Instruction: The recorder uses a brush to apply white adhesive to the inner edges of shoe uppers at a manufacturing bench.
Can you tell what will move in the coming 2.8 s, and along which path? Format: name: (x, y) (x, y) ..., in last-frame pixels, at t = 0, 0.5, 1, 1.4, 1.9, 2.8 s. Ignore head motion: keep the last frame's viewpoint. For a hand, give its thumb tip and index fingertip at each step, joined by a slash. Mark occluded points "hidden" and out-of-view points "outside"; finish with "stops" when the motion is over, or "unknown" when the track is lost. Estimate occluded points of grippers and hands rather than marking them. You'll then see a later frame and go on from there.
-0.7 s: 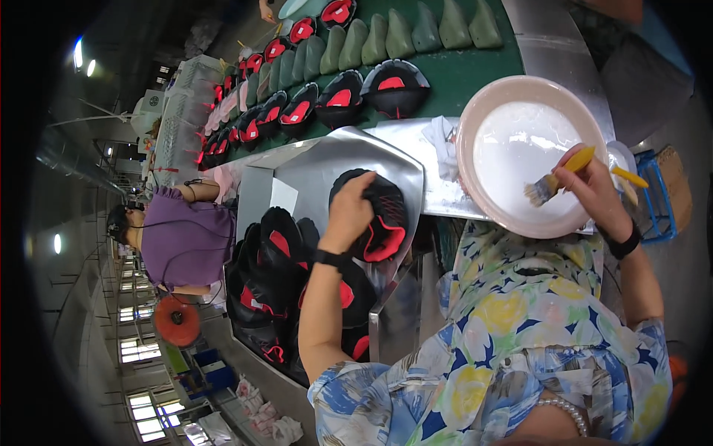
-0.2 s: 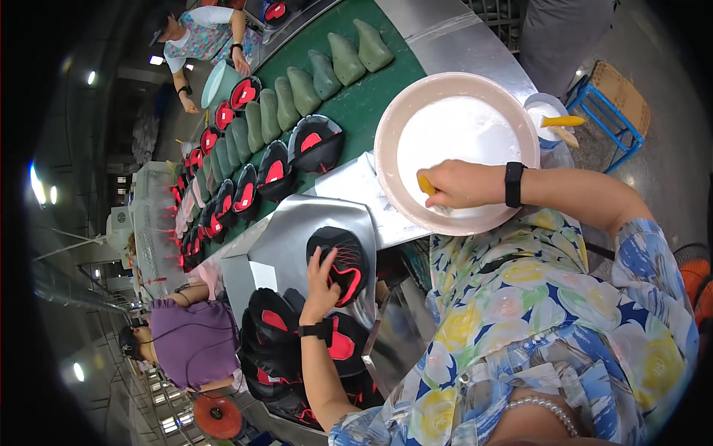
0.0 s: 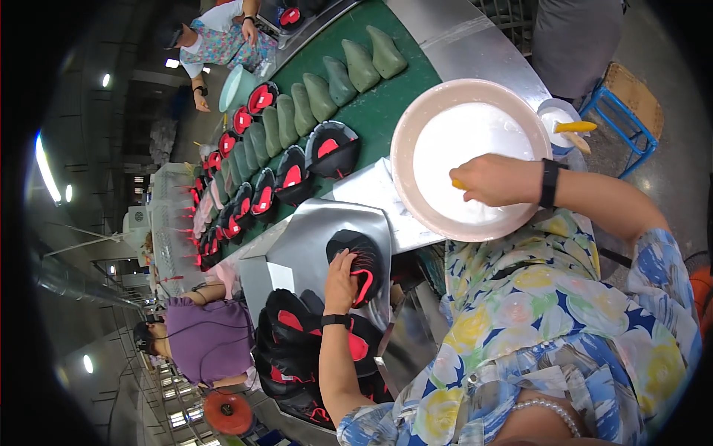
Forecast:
black shoe upper with red lining: (355, 265) (367, 213) (370, 154) (383, 141) (421, 232) (434, 223)
yellow-handled glue brush: (459, 184) (450, 100) (469, 106) (463, 139) (471, 141) (452, 141)
left hand: (353, 274)/(352, 252) (318, 200)/(317, 174) (366, 155)/(344, 130) (367, 156)/(326, 139) (392, 185)/(393, 168) (395, 197)/(397, 176)
right hand: (469, 199)/(464, 182) (447, 117)/(452, 103) (461, 100)/(472, 102) (454, 137)/(464, 136) (473, 172)/(473, 149) (460, 160)/(459, 143)

